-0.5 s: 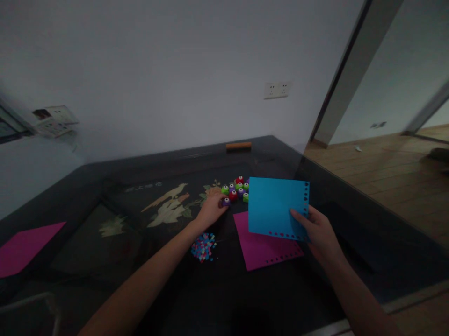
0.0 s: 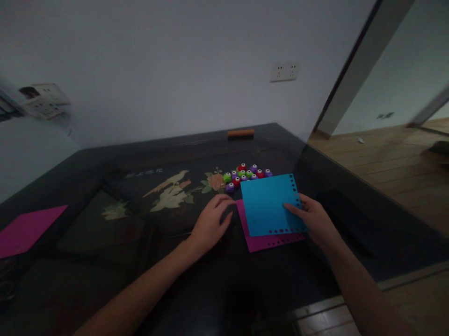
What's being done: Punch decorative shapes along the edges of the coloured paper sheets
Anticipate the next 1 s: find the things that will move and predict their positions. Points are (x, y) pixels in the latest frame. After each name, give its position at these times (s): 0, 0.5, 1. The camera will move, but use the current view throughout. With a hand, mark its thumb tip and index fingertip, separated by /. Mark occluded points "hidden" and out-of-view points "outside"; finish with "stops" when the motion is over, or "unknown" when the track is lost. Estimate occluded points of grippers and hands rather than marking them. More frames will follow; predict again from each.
blue paper sheet: (271, 205) (273, 209) (268, 217)
left hand: (230, 215)/(238, 206) (235, 240)/(246, 229) (234, 241)/(246, 228)
right hand: (284, 203)/(284, 197) (283, 209)/(285, 200) (278, 215)/(278, 204)

